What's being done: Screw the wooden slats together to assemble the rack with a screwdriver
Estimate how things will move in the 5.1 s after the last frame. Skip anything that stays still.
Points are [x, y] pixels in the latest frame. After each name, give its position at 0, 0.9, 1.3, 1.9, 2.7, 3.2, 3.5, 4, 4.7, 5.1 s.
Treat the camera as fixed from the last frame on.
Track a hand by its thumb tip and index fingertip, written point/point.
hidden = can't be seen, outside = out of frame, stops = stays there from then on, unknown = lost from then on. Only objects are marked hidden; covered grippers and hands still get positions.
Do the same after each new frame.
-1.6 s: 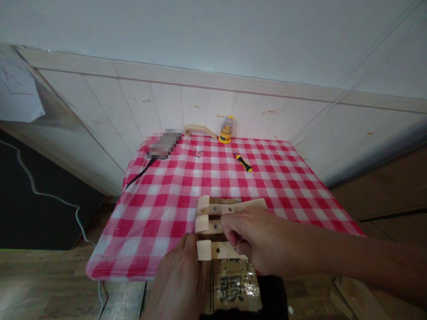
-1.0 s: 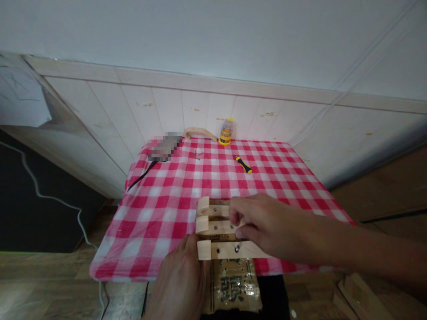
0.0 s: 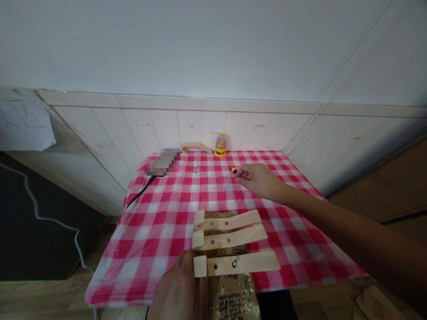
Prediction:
yellow and black screwdriver: [237, 172] hidden hidden hidden [237, 176] [267, 204] [253, 237] [245, 241] [242, 248] [237, 251]
right hand: [238, 178]/[235, 180] [198, 167]/[197, 166] [197, 168]/[197, 163] [202, 171]/[202, 165] [238, 177]/[243, 179] [272, 203]/[271, 182] [260, 242]/[254, 224] [254, 245]/[243, 222] [250, 249]/[235, 237] [254, 258]/[224, 236]

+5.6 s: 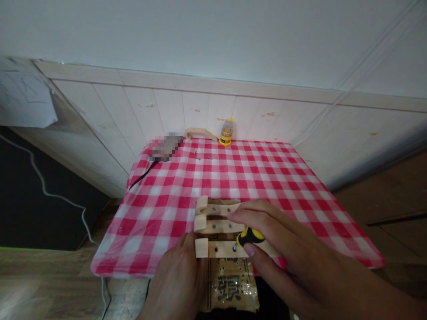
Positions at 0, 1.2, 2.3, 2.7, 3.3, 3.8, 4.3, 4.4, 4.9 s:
right hand: [253, 247]/[223, 220] [253, 240]/[230, 229] [258, 247]/[228, 217] [245, 243]/[227, 225] [250, 241]/[237, 235] [257, 239]/[238, 218] [250, 247]/[239, 240] [253, 248]/[234, 238] [241, 236]/[235, 226]

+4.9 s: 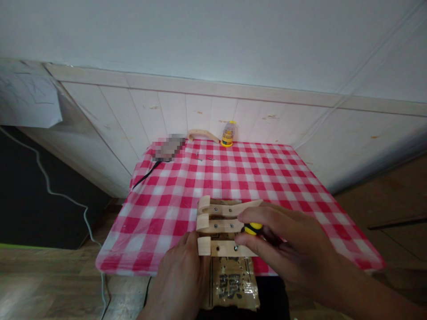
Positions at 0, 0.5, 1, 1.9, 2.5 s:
yellow and black screwdriver: [252, 229] [254, 231] [252, 236] [257, 229] [249, 168]
right hand: [243, 235]/[237, 224] [251, 239]/[247, 230] [260, 246]/[237, 234] [248, 237]/[248, 229] [249, 167]/[251, 167]

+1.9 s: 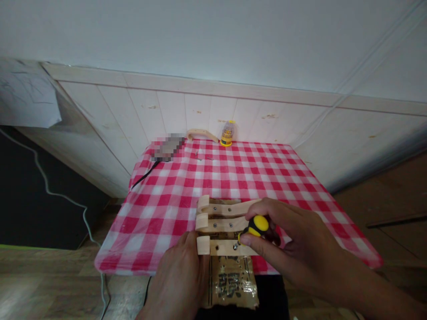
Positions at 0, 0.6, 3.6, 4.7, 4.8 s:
yellow and black screwdriver: [256, 228] [248, 167] [244, 169] stops
right hand: [247, 236]/[247, 228] [248, 167]/[250, 166] [228, 241]/[221, 247] [222, 246]/[222, 250] [222, 245]/[222, 247]

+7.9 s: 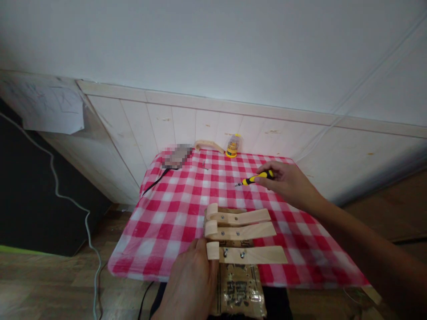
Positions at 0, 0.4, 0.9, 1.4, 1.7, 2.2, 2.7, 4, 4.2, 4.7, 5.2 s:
yellow and black screwdriver: [258, 178] [248, 218] [243, 226] [240, 233] [241, 240] [233, 248] [239, 244] [239, 243] [239, 244] [241, 242] [239, 245]
right hand: [254, 178]/[256, 176] [247, 215]/[244, 204] [242, 221]/[237, 207] [242, 230]/[234, 213] [237, 240]/[227, 226] [239, 246]/[221, 227] [232, 245]/[222, 222] [242, 249]/[228, 223] [241, 248]/[228, 223] [242, 244]/[232, 219] [243, 248]/[229, 223]

